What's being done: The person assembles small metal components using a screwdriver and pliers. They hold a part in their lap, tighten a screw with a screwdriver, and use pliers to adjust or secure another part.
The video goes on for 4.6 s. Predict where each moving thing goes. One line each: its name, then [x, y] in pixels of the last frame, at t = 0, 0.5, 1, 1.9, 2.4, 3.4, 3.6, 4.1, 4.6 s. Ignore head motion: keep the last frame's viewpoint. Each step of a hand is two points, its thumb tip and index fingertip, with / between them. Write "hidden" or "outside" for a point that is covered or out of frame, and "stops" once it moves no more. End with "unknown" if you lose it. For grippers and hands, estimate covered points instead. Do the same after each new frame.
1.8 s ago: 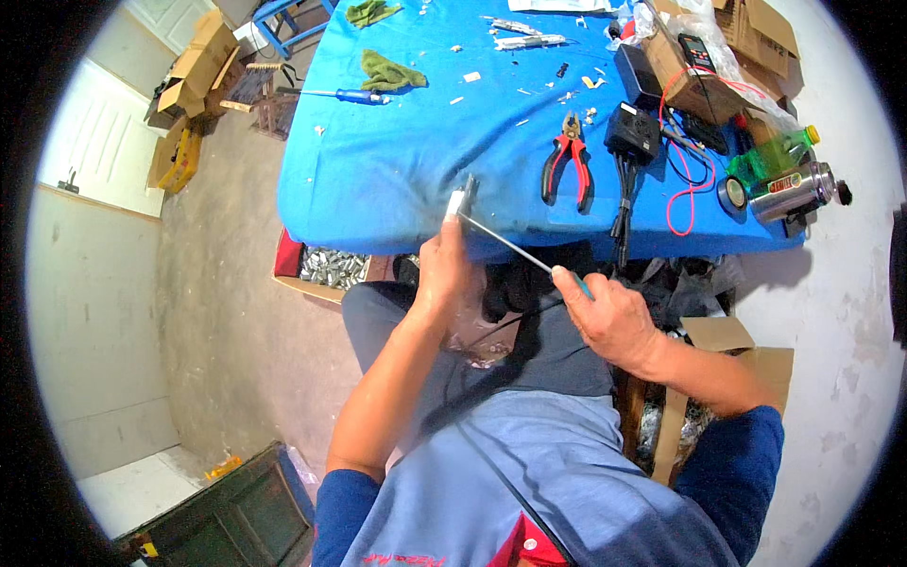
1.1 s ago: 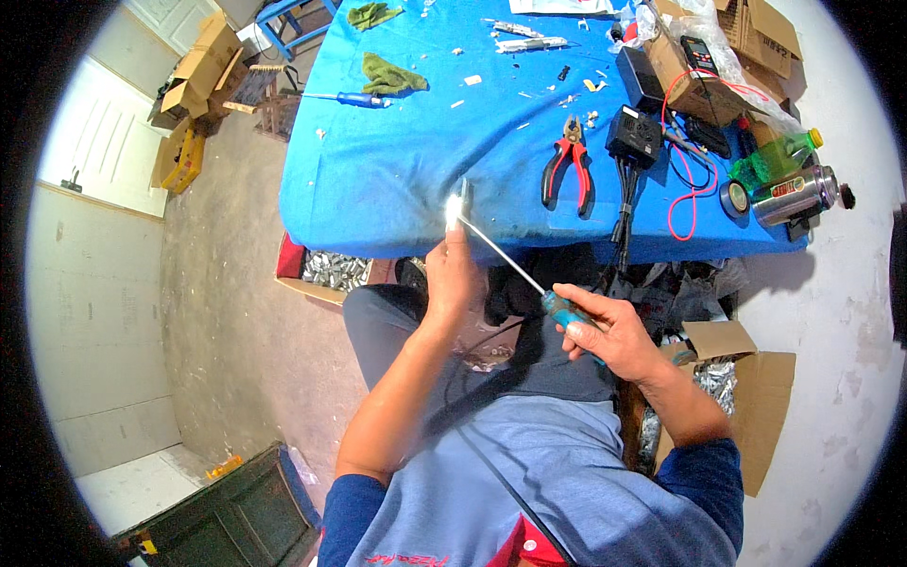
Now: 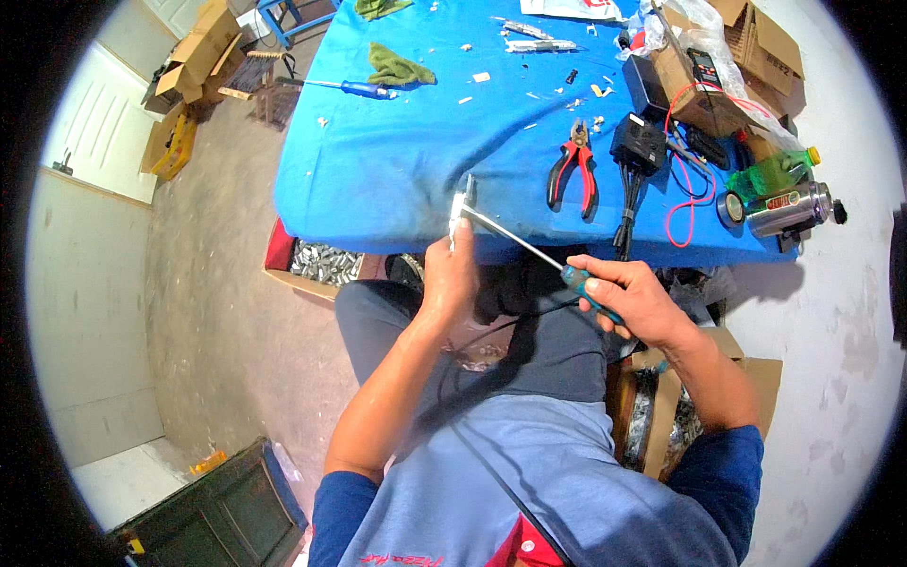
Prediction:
teal-handled screwdriver: [564, 269] [563, 256] [565, 247] [566, 238] [524, 109] [409, 99] stops
small silver cylinder with white plastic end: [456, 213] [456, 214] [453, 213] [448, 213] [440, 222] [509, 396] [533, 396] [536, 393] [517, 390]
thin silver metal strip: [469, 194] [468, 193] [466, 193] [463, 194] [453, 203] [516, 372] [539, 377] [561, 399] [724, 358]
left hand: [463, 222]/[475, 255] [464, 224]/[470, 257] [460, 226]/[466, 261] [452, 226]/[461, 261] [438, 234]/[436, 275] [502, 366]/[514, 387] [525, 370]/[527, 395] [529, 368]/[533, 399] [510, 367]/[507, 411]
right hand: [588, 285]/[569, 263] [586, 272]/[569, 246] [590, 273]/[577, 238] [595, 242]/[573, 234] [536, 132]/[551, 107] [507, 362]/[505, 357] [532, 369]/[539, 355] [561, 375]/[553, 353] [714, 372]/[717, 362]

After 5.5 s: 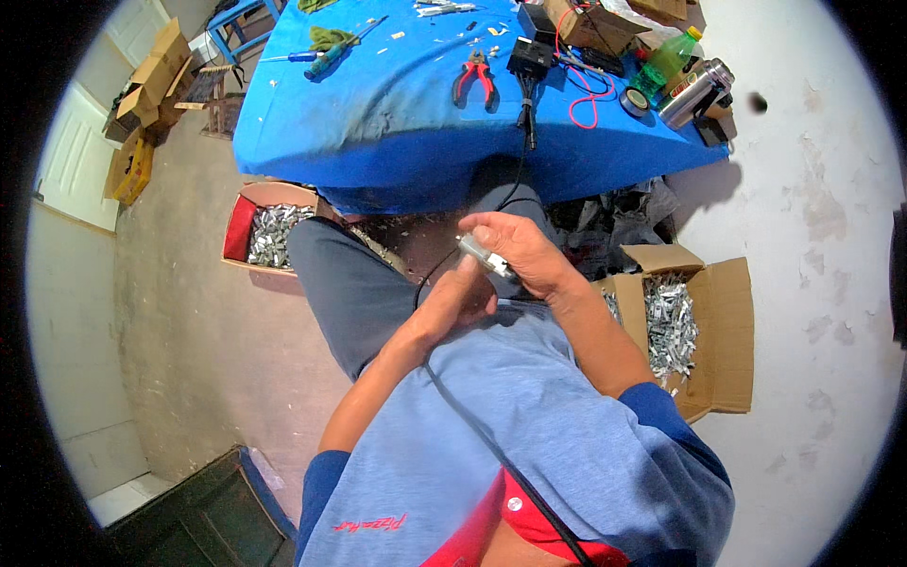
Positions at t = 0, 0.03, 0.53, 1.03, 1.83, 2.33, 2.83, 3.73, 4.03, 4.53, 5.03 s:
small silver cylinder with white plastic end: [482, 255] [483, 256] [483, 276] [478, 260] [472, 273] [468, 267] [467, 266] [473, 279] [485, 283] [473, 275] [449, 262]
left hand: [464, 250]/[485, 295] [463, 251]/[484, 297] [456, 253]/[468, 285] [457, 257]/[464, 285] [488, 280]/[485, 282] [488, 270]/[487, 280] [490, 272]/[490, 288] [494, 286]/[486, 301] [504, 292]/[491, 305] [494, 286]/[482, 299] [467, 272]/[463, 292]
right hand: [476, 231]/[462, 234] [478, 230]/[464, 237] [468, 252]/[468, 266] [496, 248]/[486, 249] [479, 255]/[475, 261] [483, 246]/[470, 255] [478, 245]/[468, 257] [473, 252]/[482, 273] [486, 248]/[488, 270] [483, 218]/[469, 215] [472, 103]/[497, 88]

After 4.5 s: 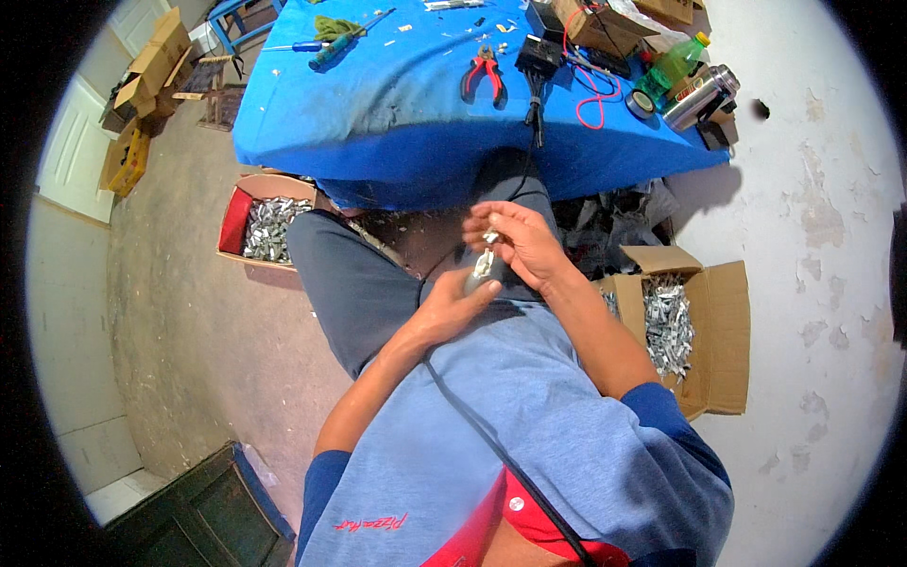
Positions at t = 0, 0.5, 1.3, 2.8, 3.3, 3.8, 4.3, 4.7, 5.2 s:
red and black pliers: [485, 69] [482, 71] [500, 73] [509, 280] [507, 274] [502, 271] [523, 272] [520, 275] [520, 284]
small silver cylinder with white plastic end: [479, 272] [455, 258] [437, 257] [455, 260] [456, 261] [459, 261] [472, 273] [467, 269] [463, 269]
left hand: [501, 283]/[487, 296] [473, 269]/[467, 289] [456, 259]/[452, 280] [470, 265]/[469, 272] [470, 264]/[461, 276] [477, 265]/[471, 279] [490, 282]/[481, 293] [485, 277]/[476, 285] [487, 271]/[490, 277]
right hand: [491, 214]/[475, 211] [481, 99]/[506, 84] [530, 79]/[494, 83] [534, 304]/[521, 306] [535, 308]/[525, 281] [527, 301]/[525, 274] [551, 293]/[540, 267] [546, 299]/[527, 276] [553, 315]/[514, 311]

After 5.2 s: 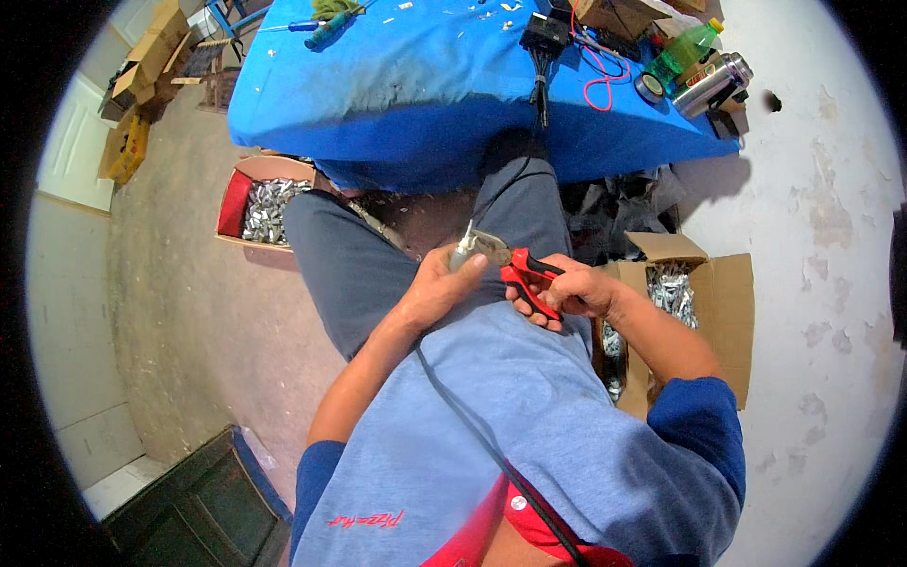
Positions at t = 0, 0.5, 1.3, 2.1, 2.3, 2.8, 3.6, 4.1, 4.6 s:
red and black pliers: [520, 269] [515, 268] [502, 261] [509, 268] [508, 244] [512, 262] [503, 230] [512, 257] [502, 255]
small silver cylinder with white plastic end: [462, 251] [455, 248] [452, 244] [444, 254] [445, 248] [440, 244] [461, 254] [442, 242] [443, 245]
left hand: [486, 253]/[489, 260] [481, 251]/[477, 262] [471, 245]/[469, 257] [471, 253]/[465, 275] [467, 249]/[459, 273] [461, 244]/[461, 257] [478, 256]/[473, 265] [462, 245]/[461, 261] [467, 244]/[465, 258]
right hand: [555, 301]/[514, 296] [541, 311]/[528, 296] [523, 295]/[515, 265] [543, 290]/[508, 296] [537, 282]/[497, 272] [548, 294]/[508, 281] [533, 251]/[499, 253] [547, 278]/[526, 286] [537, 277]/[510, 282]

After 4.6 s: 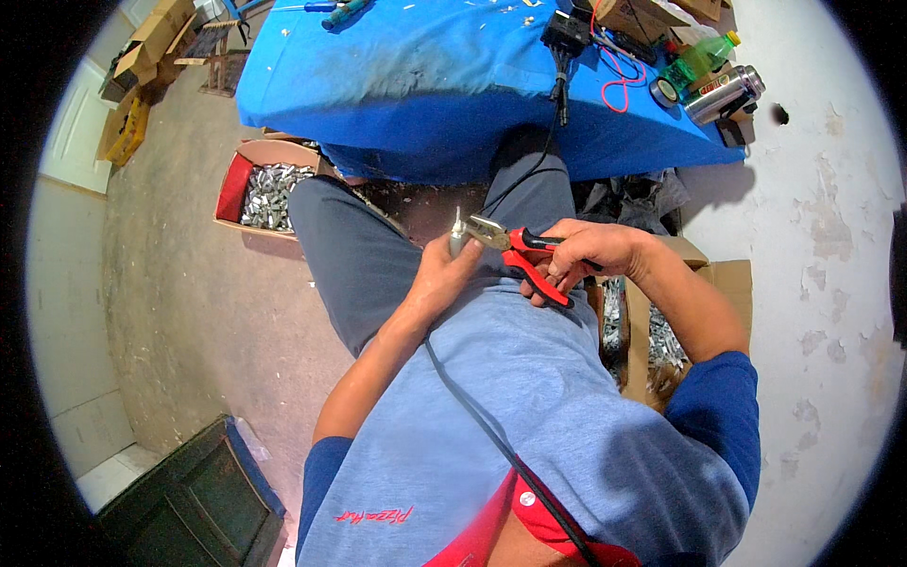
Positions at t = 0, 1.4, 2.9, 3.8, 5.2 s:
right hand: [555, 273]/[526, 277] [548, 273]/[535, 249] [539, 278]/[527, 239] [536, 280]/[526, 239] [551, 280]/[523, 281]

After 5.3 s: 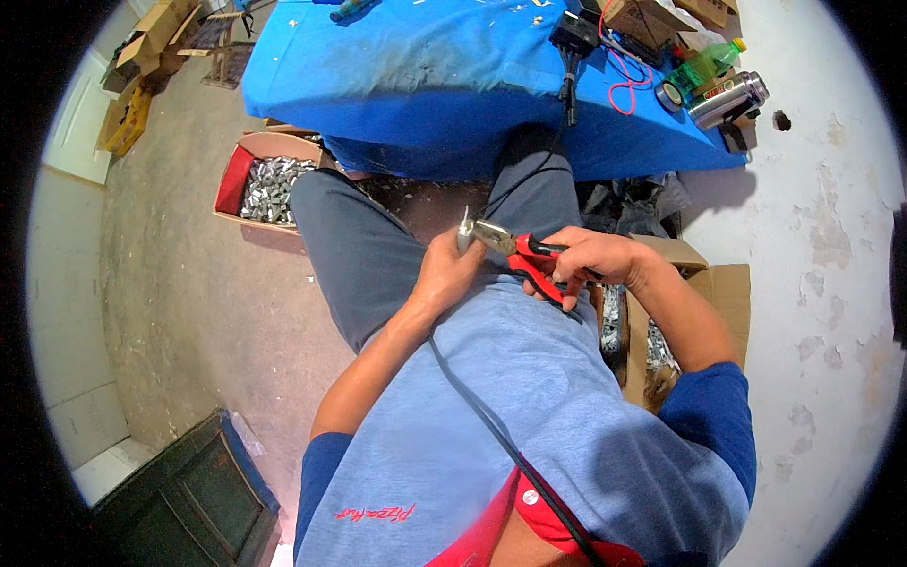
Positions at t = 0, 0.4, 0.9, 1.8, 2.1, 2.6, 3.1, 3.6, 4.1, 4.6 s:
red and black pliers: [524, 254] [526, 254] [530, 235] [529, 235] [534, 232] [535, 253] [540, 282] [535, 276] [530, 264] [543, 257]
small silver cylinder with white plastic end: [465, 235] [468, 235] [472, 236] [473, 242] [476, 246] [483, 255] [488, 270] [483, 262] [481, 253] [478, 248]
left hand: [484, 240]/[482, 244] [483, 240]/[486, 243] [492, 237]/[484, 250] [496, 245]/[496, 245] [500, 253]/[501, 248] [503, 260]/[494, 275] [510, 274]/[501, 290] [506, 267]/[492, 292] [502, 258]/[500, 273] [501, 250]/[492, 267]
right hand: [558, 276]/[528, 277] [558, 284]/[536, 285] [554, 268]/[532, 260] [562, 263]/[541, 214] [563, 259]/[542, 210] [561, 276]/[543, 265] [573, 310]/[535, 311] [566, 305]/[530, 302] [557, 293]/[532, 291] [567, 287]/[542, 282]

